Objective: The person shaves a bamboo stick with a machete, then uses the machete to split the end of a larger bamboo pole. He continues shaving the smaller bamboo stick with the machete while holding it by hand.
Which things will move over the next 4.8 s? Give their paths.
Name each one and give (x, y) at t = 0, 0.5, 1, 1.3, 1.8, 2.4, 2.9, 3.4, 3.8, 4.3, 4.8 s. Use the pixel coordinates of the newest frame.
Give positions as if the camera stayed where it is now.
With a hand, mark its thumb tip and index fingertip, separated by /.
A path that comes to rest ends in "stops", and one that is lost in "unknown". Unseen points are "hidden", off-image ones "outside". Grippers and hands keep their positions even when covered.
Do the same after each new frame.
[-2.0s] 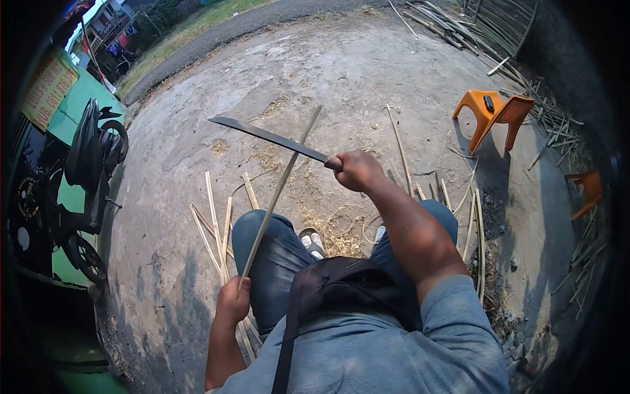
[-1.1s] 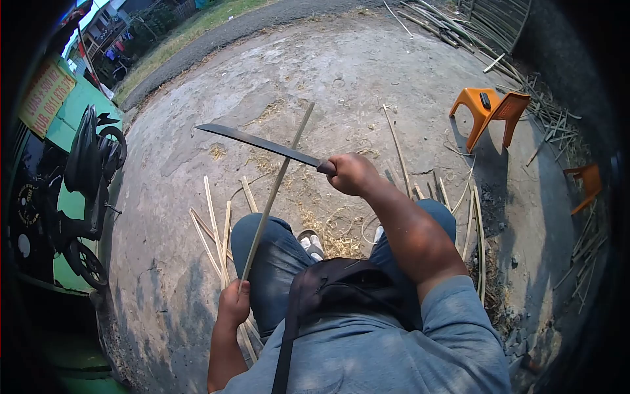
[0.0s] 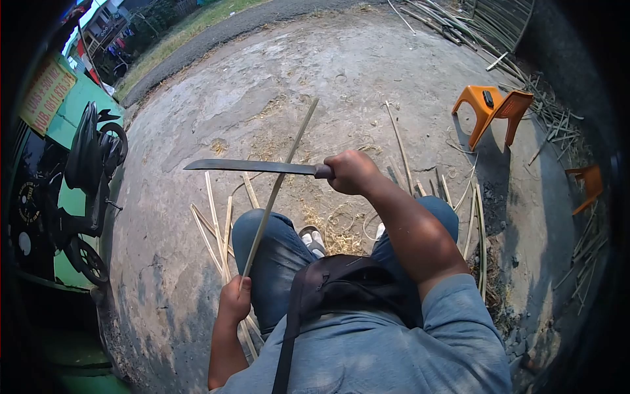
long steel machete: (262, 166) (262, 163) (276, 146) (253, 192) (256, 178) (272, 143) (266, 162) (252, 185) (272, 140) (252, 189) (266, 150)
right hand: (332, 176)/(331, 173) (334, 175)/(331, 173) (341, 172)/(338, 169) (326, 190)/(322, 186) (323, 189)/(324, 186) (335, 175)/(330, 172) (335, 178)/(332, 174) (324, 191)/(321, 187) (334, 171)/(330, 168) (325, 186)/(325, 184) (331, 176)/(328, 174)

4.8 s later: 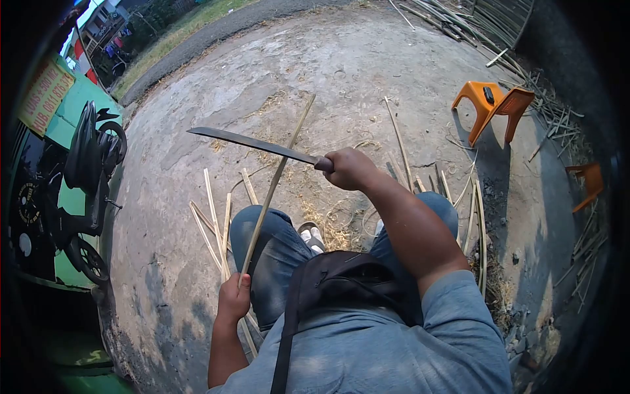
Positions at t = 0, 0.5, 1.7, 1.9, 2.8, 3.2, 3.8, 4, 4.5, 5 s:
long steel machete: (263, 146) (259, 152) (259, 162) (258, 161) (254, 164) (246, 190) (260, 158) (249, 182) (264, 158) (249, 176)
right hand: (329, 172)/(326, 169) (326, 174)/(325, 172) (331, 176)/(328, 173) (327, 180)/(325, 177) (324, 179)/(322, 178) (322, 190)/(319, 186) (327, 175)/(326, 173) (320, 189)/(321, 186) (333, 171)/(333, 168) (321, 186)/(321, 182)

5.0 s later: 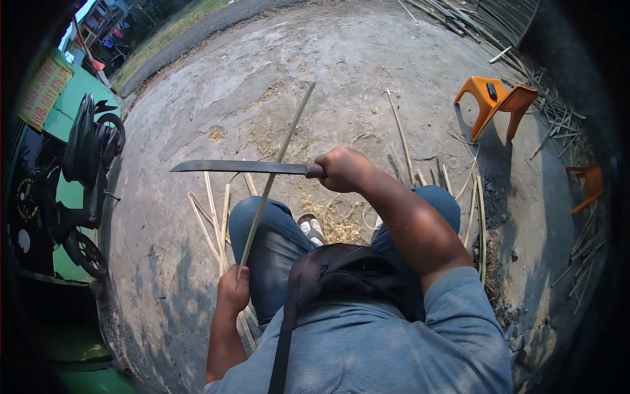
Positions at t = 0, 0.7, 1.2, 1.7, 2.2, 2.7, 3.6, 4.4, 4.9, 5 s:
long steel machete: (249, 166) (249, 168) (250, 168) (249, 168) (248, 167) (247, 167) (256, 147) (260, 146) (246, 191) (252, 170)
right hand: (322, 177)/(322, 173) (323, 175)/(324, 171) (324, 176)/(325, 171) (321, 175)/(322, 171) (322, 176)/(321, 173) (318, 176)/(321, 172) (327, 169)/(325, 167) (331, 162)/(330, 160) (322, 185)/(319, 182) (328, 173)/(326, 169)

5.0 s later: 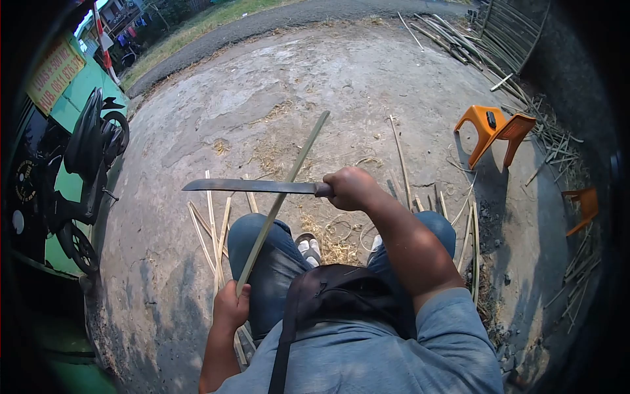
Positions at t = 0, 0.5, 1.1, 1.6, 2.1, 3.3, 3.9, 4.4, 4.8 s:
long steel machete: (260, 186) (249, 215) (265, 209) (271, 179) (292, 144) (272, 188) (282, 153) (272, 185) (261, 213)
right hand: (333, 194)/(331, 191) (325, 210)/(324, 205) (325, 215)/(330, 205) (338, 196)/(338, 191) (343, 185)/(343, 181) (345, 200)/(340, 197) (331, 197)/(334, 190) (342, 201)/(339, 195) (330, 218)/(328, 213)

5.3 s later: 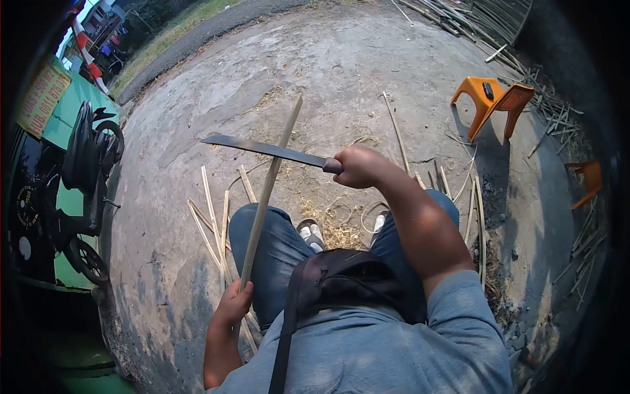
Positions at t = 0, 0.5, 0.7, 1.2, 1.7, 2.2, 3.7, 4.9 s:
long steel machete: (274, 151) (283, 136) (267, 169) (283, 136) (267, 167) (258, 205) (256, 180) (262, 168)
flat green bamboo stick: (266, 193) (269, 196) (268, 195) (275, 197) stops
right hand: (342, 178)/(339, 174) (339, 175)/(339, 169) (338, 188)/(334, 184) (333, 177)/(334, 169) (333, 188)/(333, 180) (328, 202)/(326, 193) (332, 188)/(330, 183) (329, 191)/(329, 184)

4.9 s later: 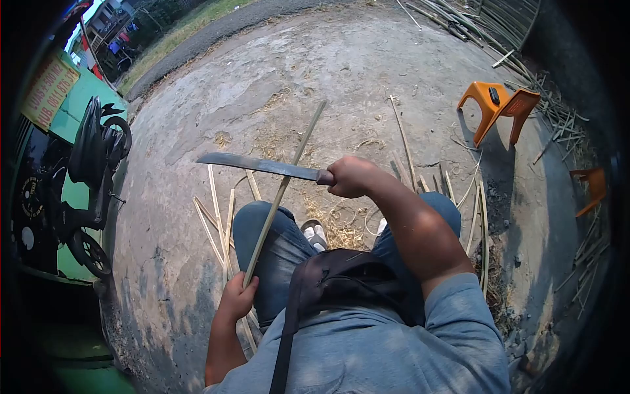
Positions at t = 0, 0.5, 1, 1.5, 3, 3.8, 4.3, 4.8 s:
long steel machete: (268, 166) (305, 120) (259, 188) (267, 164) (280, 143) (274, 153) (270, 162) (280, 150)
right hand: (333, 190)/(333, 184) (345, 165)/(344, 157) (325, 202)/(326, 190) (330, 192)/(333, 184) (333, 180)/(337, 173) (332, 186)/(336, 177) (336, 189)/(335, 181) (340, 182)/(341, 173)

